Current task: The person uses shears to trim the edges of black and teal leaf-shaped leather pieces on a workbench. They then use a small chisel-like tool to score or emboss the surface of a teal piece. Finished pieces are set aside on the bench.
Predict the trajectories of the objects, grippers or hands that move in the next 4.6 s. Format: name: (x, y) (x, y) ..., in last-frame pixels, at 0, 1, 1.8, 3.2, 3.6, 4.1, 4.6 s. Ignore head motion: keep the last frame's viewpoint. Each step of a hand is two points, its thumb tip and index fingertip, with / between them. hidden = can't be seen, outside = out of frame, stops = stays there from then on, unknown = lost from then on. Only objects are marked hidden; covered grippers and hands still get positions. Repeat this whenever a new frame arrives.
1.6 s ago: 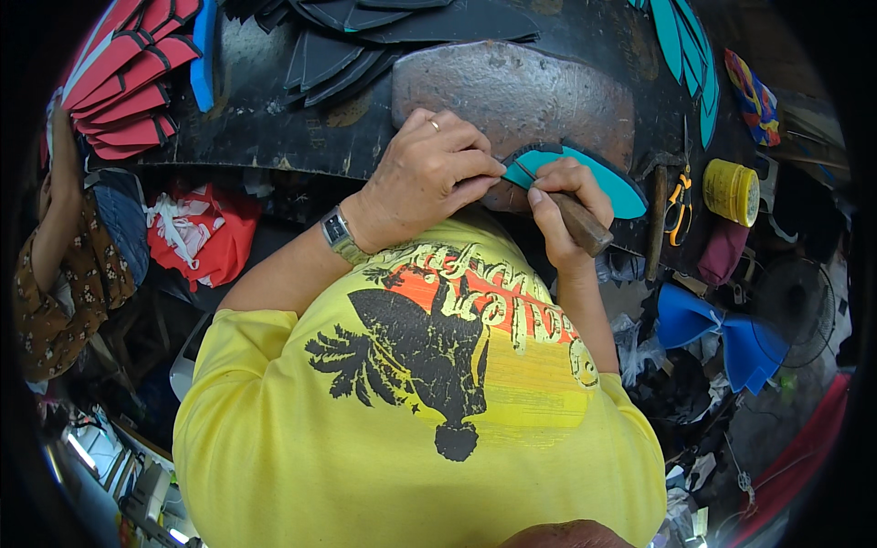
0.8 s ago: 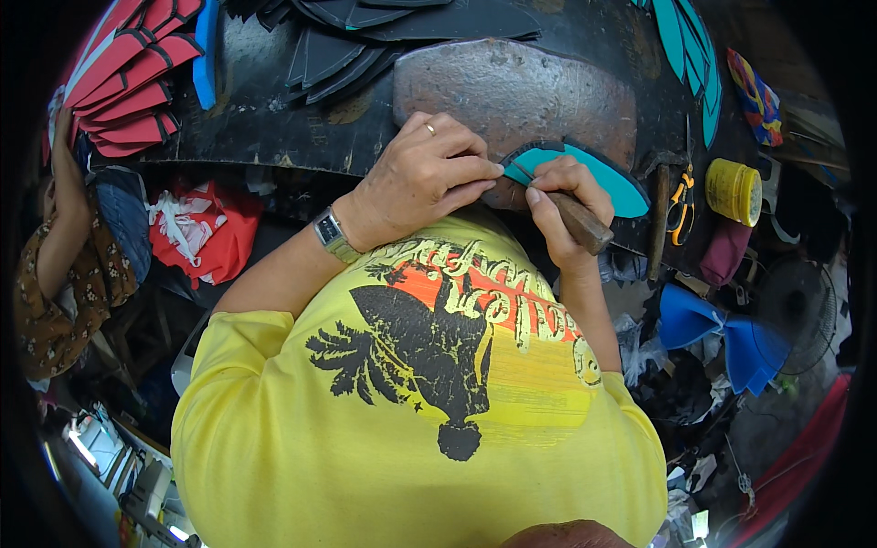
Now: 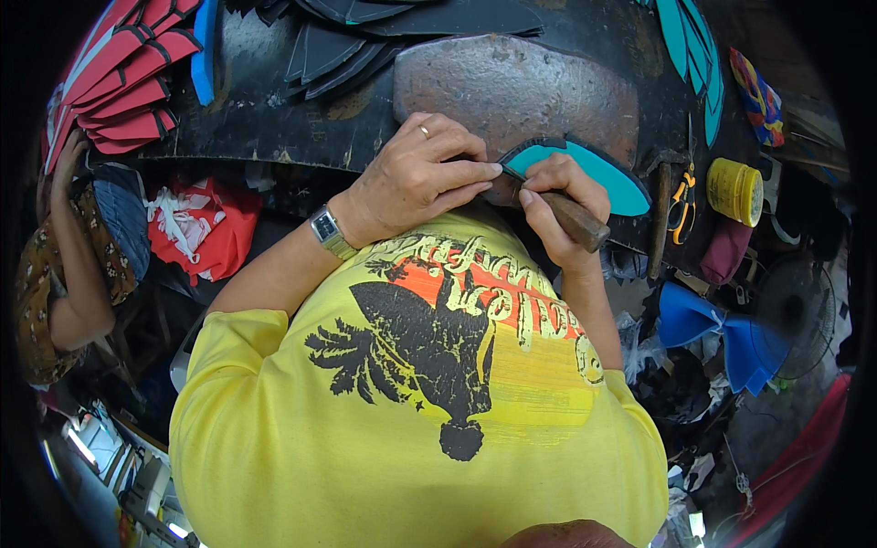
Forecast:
wooden-handled awl tool: (569, 216) (667, 213) (673, 191) (579, 173) (639, 195) (644, 200) (675, 288)
claw hammer: (662, 211) hidden (674, 173) (563, 132) (630, 130) (638, 156) (753, 255)
teal and black leaf-shaped leather piece: (582, 173) (591, 176) (602, 177) (544, 136) (573, 158) (589, 178) (602, 103)
left hand: (480, 187)/(493, 168) (502, 166)/(523, 139) (530, 233)/(578, 192) (505, 208)/(544, 167) (514, 204)/(553, 164) (551, 201)/(591, 166) (600, 99)/(591, 74)
right hand: (523, 196)/(532, 192) (638, 168)/(646, 161) (665, 179)/(684, 184) (568, 152)/(577, 135) (604, 150)/(614, 135) (627, 174)/(641, 157) (715, 244)/(723, 221)

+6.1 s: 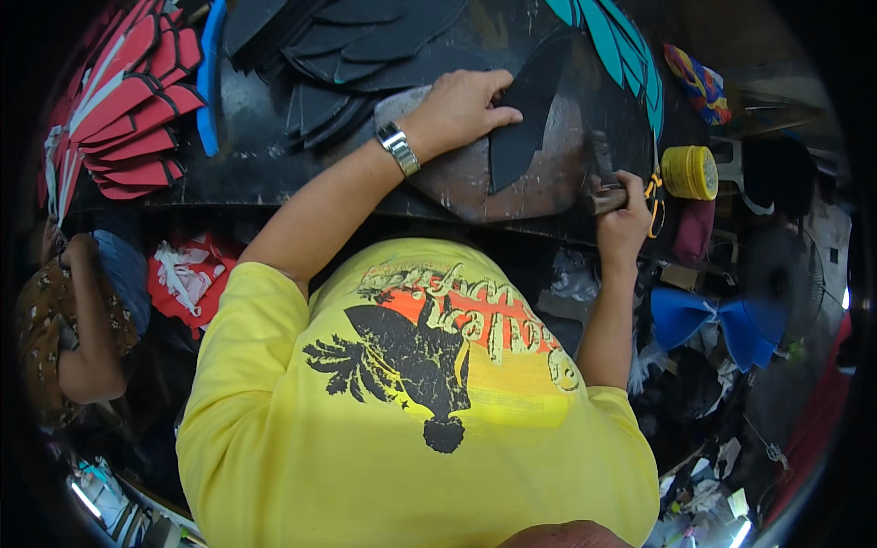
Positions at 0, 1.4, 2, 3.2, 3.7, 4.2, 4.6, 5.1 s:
wooden-handled awl tool: (610, 200) (600, 174) (665, 215) (569, 161) (566, 180) (557, 182) stops
claw hammer: (603, 167) (624, 180) stops
teal and black leaf-shaped leather piece: (528, 110) (526, 43) stops
teal and black leaf-shaped leather piece: hidden outside (530, 141) (515, 169) (517, 169) (514, 171) stops
left hand: (519, 116)/(496, 96) (377, 21)/(378, 5) (518, 109)/(516, 98) (489, 168)/(499, 156) (488, 171)/(497, 161) (485, 170)/(497, 156) (472, 178)/(484, 161) (473, 179)/(486, 162)
right hand: (599, 183)/(612, 174) (605, 167)/(618, 147) (661, 182)/(650, 156) (530, 144)/(539, 140) (528, 160)/(536, 162) (517, 158)/(526, 161) stops

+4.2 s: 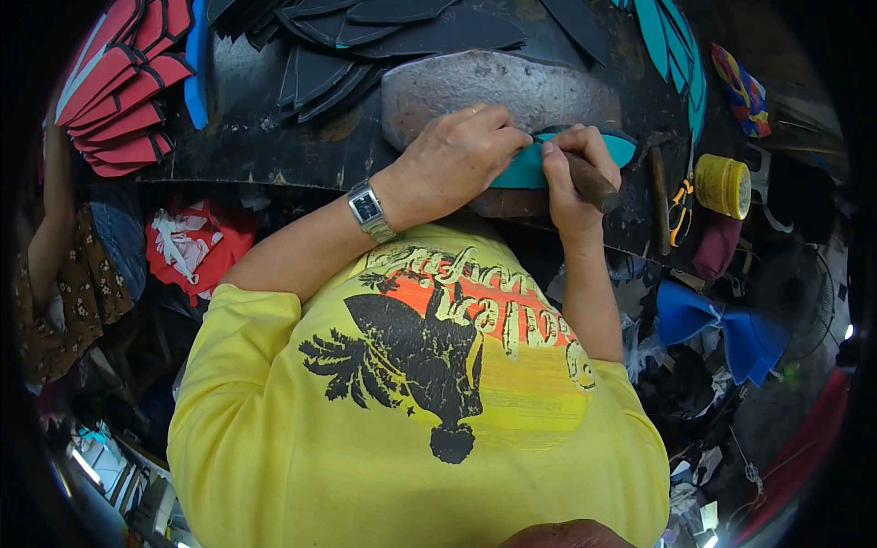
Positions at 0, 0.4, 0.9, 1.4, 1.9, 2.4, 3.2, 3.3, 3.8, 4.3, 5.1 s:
wooden-handled awl tool: (586, 179) (586, 188) (586, 187) (582, 192) (582, 193) (567, 198) (556, 190) (550, 193) (576, 192) (561, 197) (575, 193)
left hand: (508, 155)/(522, 141) (492, 162)/(508, 146) (492, 164)/(509, 147) (498, 167)/(506, 151) (498, 167)/(506, 151) (494, 167)/(503, 150) (493, 158)/(501, 144) (492, 158)/(501, 143) (492, 163)/(502, 148) stops
right hand: (545, 146)/(555, 151) (545, 149)/(557, 157) (546, 150)/(558, 156) (542, 154)/(552, 160) (539, 157)/(550, 160) (530, 157)/(542, 162) (521, 156)/(534, 161) (519, 155)/(532, 162) (534, 152)/(543, 158) (522, 156)/(536, 164) (530, 155)/(540, 158)

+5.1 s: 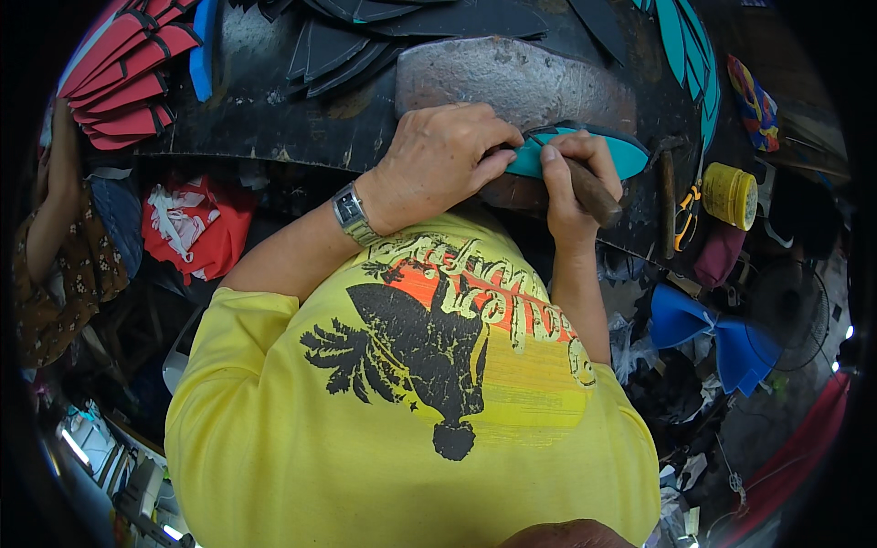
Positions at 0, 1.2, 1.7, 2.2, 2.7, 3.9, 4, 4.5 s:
wooden-handled awl tool: (588, 189) (572, 165) (535, 127) (549, 180) (574, 206) (573, 211) (568, 208) (590, 207)
teal and black leaf-shaped leather piece: (548, 153) (560, 139) (549, 118) (546, 155) (569, 174) (576, 184) stops
left hand: (509, 157)/(514, 139) (506, 130)/(501, 112) (471, 98)/(468, 75) (489, 137)/(488, 119) (523, 160)/(526, 142) (524, 163)/(524, 147) (520, 161)/(521, 146) (518, 159)/(524, 148)
right hand: (544, 147)/(555, 151) (534, 127)/(548, 133) (494, 95)/(512, 96) (515, 141)/(531, 146) (546, 159)/(559, 169) (547, 163)/(557, 173) (544, 162)/(555, 173) (556, 162)/(567, 170)

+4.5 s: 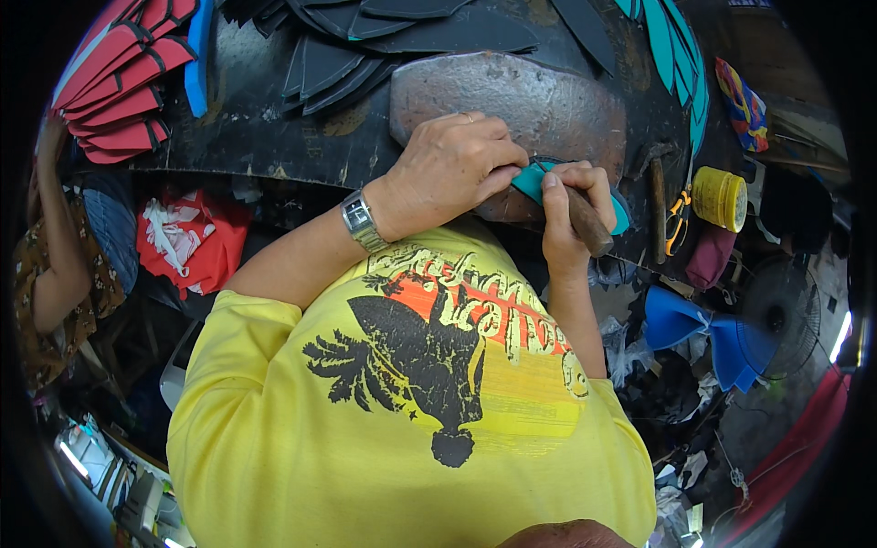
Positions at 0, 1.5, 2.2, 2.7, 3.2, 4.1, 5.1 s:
wooden-handled awl tool: (582, 218) (554, 227) (567, 223) (569, 221) (564, 222) (557, 225) (556, 226)
left hand: (510, 173)/(517, 161) (502, 178)/(509, 164) (493, 183)/(501, 169) unknown
right hand: (548, 175)/(559, 182) (527, 183)/(539, 188) (528, 185)/(542, 188) (524, 188)/(540, 188) (523, 185)/(536, 188) (515, 190)/(531, 191) (512, 193)/(527, 194)

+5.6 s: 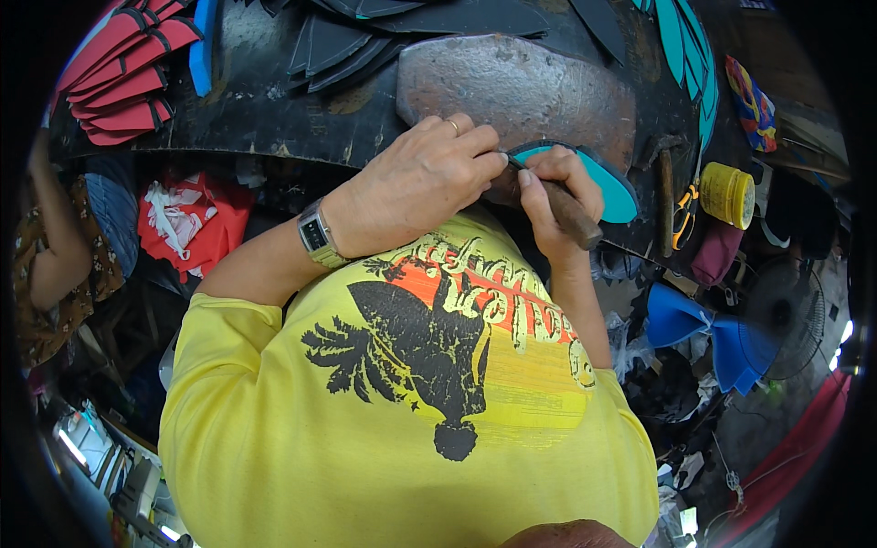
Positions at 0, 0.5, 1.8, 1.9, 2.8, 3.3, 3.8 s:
wooden-handled awl tool: (566, 211) (584, 202) (513, 165) (509, 162) (523, 155) (609, 180) (667, 189)
claw hammer: (666, 192) (666, 192) (666, 192) (666, 192) (666, 192) (666, 192) (665, 163)
teal and black leaf-shaped leather piece: (581, 175) (577, 176) (582, 177) (581, 176) (583, 177) (554, 158) (583, 175)
left hand: (479, 185)/(491, 166) (479, 184)/(486, 172) (449, 171)/(469, 149) (454, 169)/(470, 149) (469, 193)/(496, 158) (478, 192)/(516, 148) (501, 219)/(546, 167)
right hand: (521, 175)/(534, 178) (535, 162)/(549, 164) (491, 147)/(511, 149) (490, 144)/(510, 147) (499, 136)/(522, 131) (574, 170)/(581, 145) (660, 177)/(674, 172)

